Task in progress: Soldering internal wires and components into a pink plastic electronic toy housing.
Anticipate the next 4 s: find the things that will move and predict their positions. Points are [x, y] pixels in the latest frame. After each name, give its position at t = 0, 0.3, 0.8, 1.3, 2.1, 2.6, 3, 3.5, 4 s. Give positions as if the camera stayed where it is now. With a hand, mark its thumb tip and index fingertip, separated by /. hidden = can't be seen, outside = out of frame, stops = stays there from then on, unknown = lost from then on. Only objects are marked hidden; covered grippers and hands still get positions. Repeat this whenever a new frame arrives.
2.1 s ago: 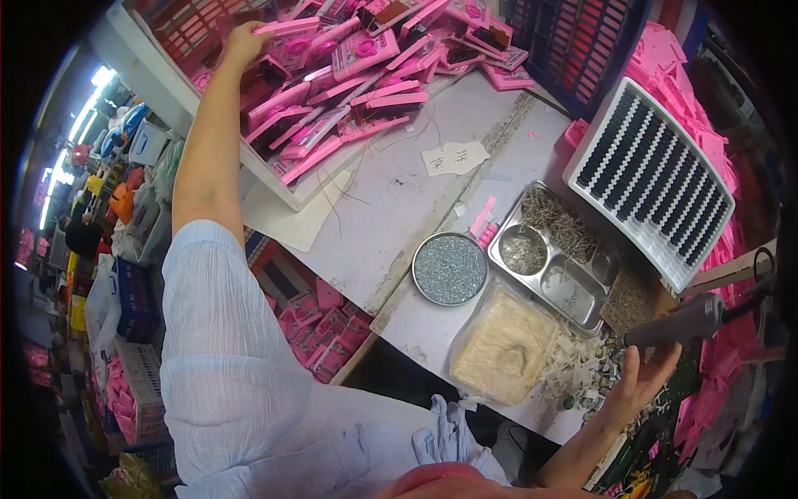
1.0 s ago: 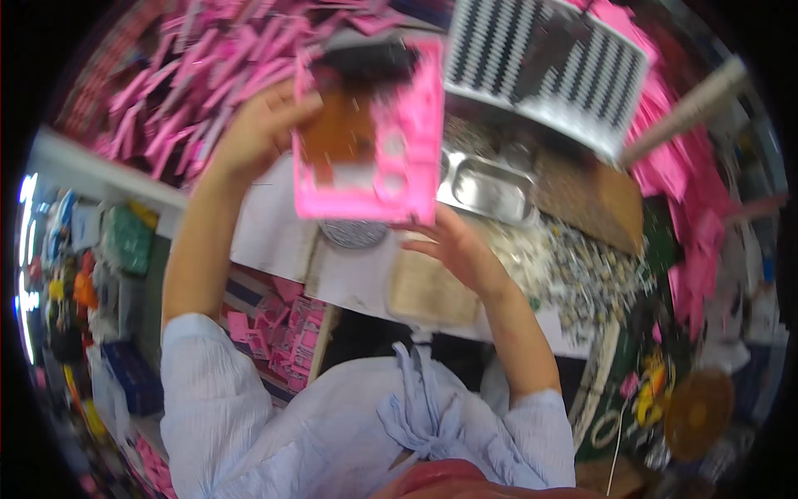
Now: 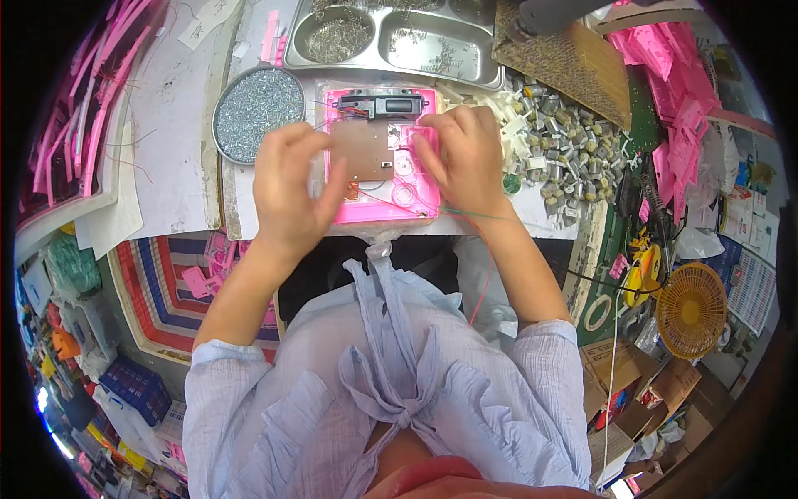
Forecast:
left hand: [342, 159]/[330, 134] [361, 172]/[364, 163] [363, 179]/[366, 170] [369, 183]/[369, 175] [365, 183]/[369, 171] [395, 260]/[414, 243] [321, 227]/[312, 236] [327, 270]/[329, 257] [335, 228]/[336, 217]
right hand: [420, 141]/[427, 123] [400, 137]/[407, 137] [402, 135]/[406, 138] [401, 136]/[404, 136] [406, 169]/[403, 135] [415, 236]/[414, 192] [355, 227]/[350, 197] [342, 231]/[343, 218] outside

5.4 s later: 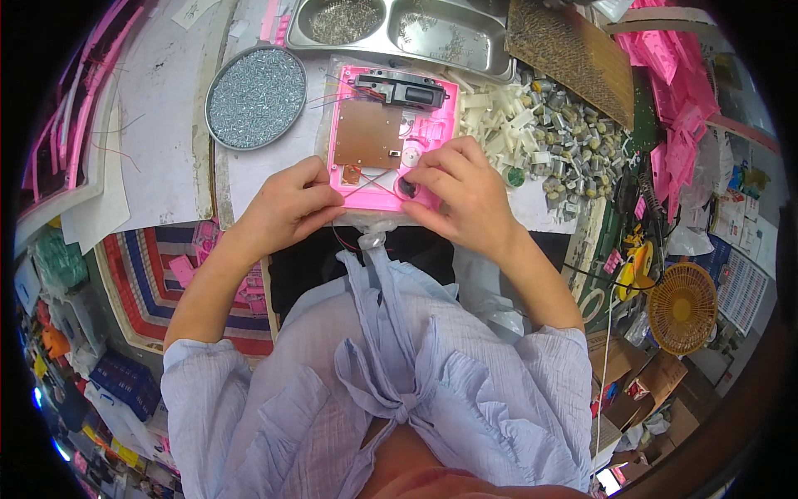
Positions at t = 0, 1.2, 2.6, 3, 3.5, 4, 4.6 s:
white plastic button piece: hidden hidden [522, 195] [521, 183] [541, 76] [483, 29] [440, 54]
left hand: [334, 214]/[335, 202] [335, 214]/[334, 202] [425, 47]/[420, 41] [421, 47]/[417, 37] [415, 41]/[408, 33] [423, 25]/[425, 9] [409, 6]/[370, 28]
right hand: [415, 197]/[416, 180] [448, 190]/[457, 175] [506, 188]/[515, 183] [502, 173]/[511, 170] [519, 68]/[510, 57] [453, 22]/[456, 41] [426, 38]/[425, 27]

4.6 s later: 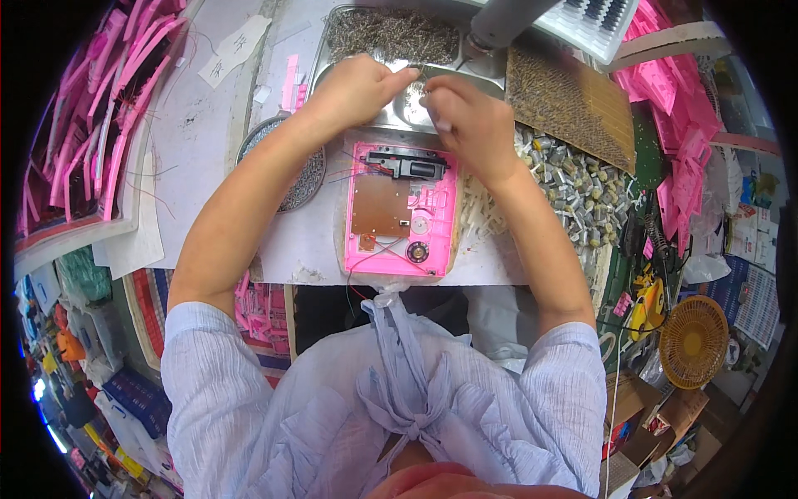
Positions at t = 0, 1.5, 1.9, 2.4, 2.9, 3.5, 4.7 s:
white plastic button piece: [443, 125] [490, 263] [481, 244] [436, 229] stops
left hand: [412, 77]/[379, 98] [436, 199]/[425, 196] [428, 197]/[421, 189] [399, 205]/[400, 200] [405, 208]/[405, 203] [404, 229]/[418, 214] [500, 161]/[494, 153]
right hand: [429, 109]/[427, 98] [495, 276]/[475, 247] [482, 256]/[485, 235] [456, 242]/[449, 224] [444, 239]/[439, 223] [491, 217]/[491, 197] [528, 259]/[538, 215]

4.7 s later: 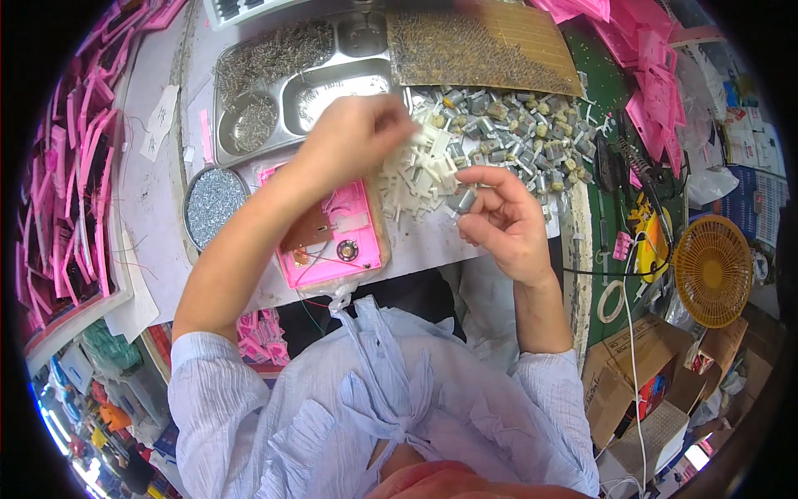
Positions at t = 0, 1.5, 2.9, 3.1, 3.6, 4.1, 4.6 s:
silver-grey button piece: [463, 201] [495, 217] [485, 205] [474, 198] [432, 218] [367, 241] [372, 260]
left hand: [404, 134]/[400, 128] [408, 76]/[398, 72] [402, 144]/[404, 143] [381, 215]/[394, 206] [361, 245]/[371, 231] [354, 262]/[341, 234] [349, 264]/[345, 255]
right hand: [457, 228]/[456, 177] [485, 239]/[491, 195] [483, 223]/[481, 194] [476, 214]/[472, 187] [431, 238]/[429, 193] [373, 258]/[359, 218] [374, 272]/[365, 245]

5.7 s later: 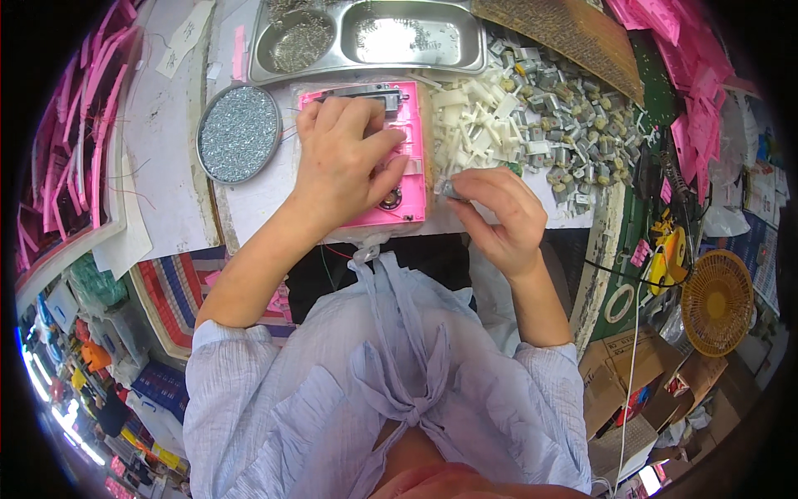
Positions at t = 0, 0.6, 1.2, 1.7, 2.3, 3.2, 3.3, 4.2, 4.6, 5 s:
silver-grey button piece: [449, 188] [416, 147] [404, 135] stops
black soldering iron: [675, 175] [675, 175] [675, 175] [675, 175] [675, 175] [675, 175] [675, 175] [683, 265] [612, 203] [446, 116]
left hand: [400, 160]/[394, 142] [367, 179]/[367, 168] [371, 185]/[372, 171] [318, 129]/[309, 106] [326, 149]/[320, 141] [388, 124]/[398, 112] [385, 124]/[389, 116] [370, 126]/[372, 119] [378, 133]/[379, 127] [385, 136]/[385, 129]
right hand: [449, 201]/[461, 184] [424, 160]/[425, 139] [417, 144]/[415, 124] [418, 142]/[415, 122] [356, 130]/[346, 121] [411, 127]/[420, 119] [410, 129]/[419, 117] [679, 245]/[678, 244] [616, 220]/[624, 210] [412, 132]/[419, 92]

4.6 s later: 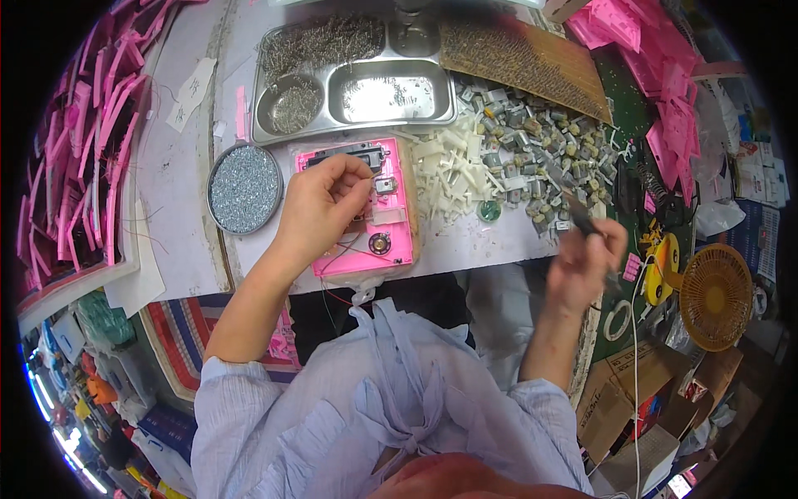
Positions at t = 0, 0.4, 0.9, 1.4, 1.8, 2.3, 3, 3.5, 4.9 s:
black soldering iron: [583, 222] [417, 162] [471, 199] [458, 226] [453, 226] [455, 227] [455, 228] [469, 223] [453, 215]
left hand: [365, 185]/[367, 179] [372, 187]/[371, 181] [378, 189]/[372, 182] [378, 197]/[374, 190] [378, 195]/[373, 188] [378, 195]/[373, 188] [377, 196]/[372, 189] [376, 197]/[371, 188] [380, 189]/[375, 184]
right hand: [592, 238]/[599, 227] [394, 182]/[397, 146] [464, 209]/[469, 189] [458, 244]/[464, 225] [454, 242]/[461, 225] [456, 244]/[465, 227] [456, 247]/[465, 229] [465, 245]/[475, 226] [446, 236]/[455, 215]

